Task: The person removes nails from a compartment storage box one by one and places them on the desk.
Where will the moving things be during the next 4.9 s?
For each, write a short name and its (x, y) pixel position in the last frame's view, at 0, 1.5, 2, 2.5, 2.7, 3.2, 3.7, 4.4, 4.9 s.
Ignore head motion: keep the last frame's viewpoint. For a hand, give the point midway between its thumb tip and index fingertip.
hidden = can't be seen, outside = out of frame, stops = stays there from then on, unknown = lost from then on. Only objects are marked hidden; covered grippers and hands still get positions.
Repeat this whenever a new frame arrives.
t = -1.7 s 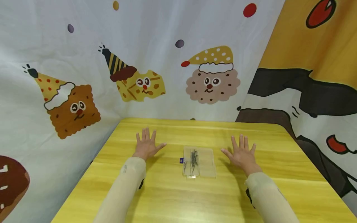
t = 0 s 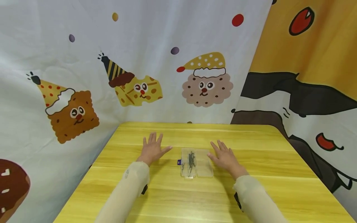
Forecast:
left hand: (167, 140) (178, 146) (184, 154) (186, 160) (184, 159) (181, 161) (183, 163) (185, 166) (185, 167)
right hand: (211, 148) (204, 160) (203, 163) (204, 163) (203, 161) (195, 159) (194, 160) stops

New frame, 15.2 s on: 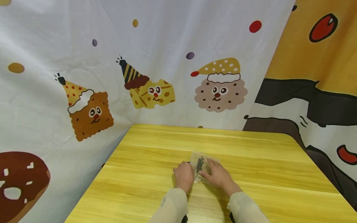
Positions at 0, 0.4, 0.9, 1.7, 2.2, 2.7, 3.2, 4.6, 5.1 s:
left hand: (192, 174) (192, 173) (193, 174) (193, 174) (193, 175) (193, 175) (193, 173) (169, 155) (168, 159)
right hand: (204, 166) (205, 168) (203, 167) (200, 169) stops

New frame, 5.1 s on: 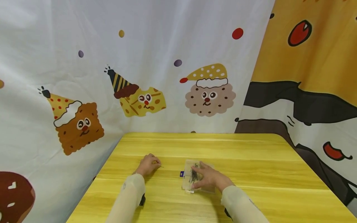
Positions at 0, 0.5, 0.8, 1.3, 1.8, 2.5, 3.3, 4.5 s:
left hand: (160, 166) (160, 166) (159, 165) (164, 156) (178, 160) (189, 176) (189, 179) (189, 180)

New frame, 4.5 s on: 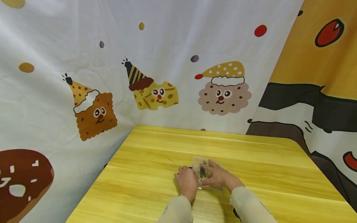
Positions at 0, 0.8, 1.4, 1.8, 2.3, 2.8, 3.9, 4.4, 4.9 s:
left hand: (198, 177) (197, 174) (177, 164) (169, 163) (170, 162) (171, 162) (169, 159) (178, 154) (193, 163)

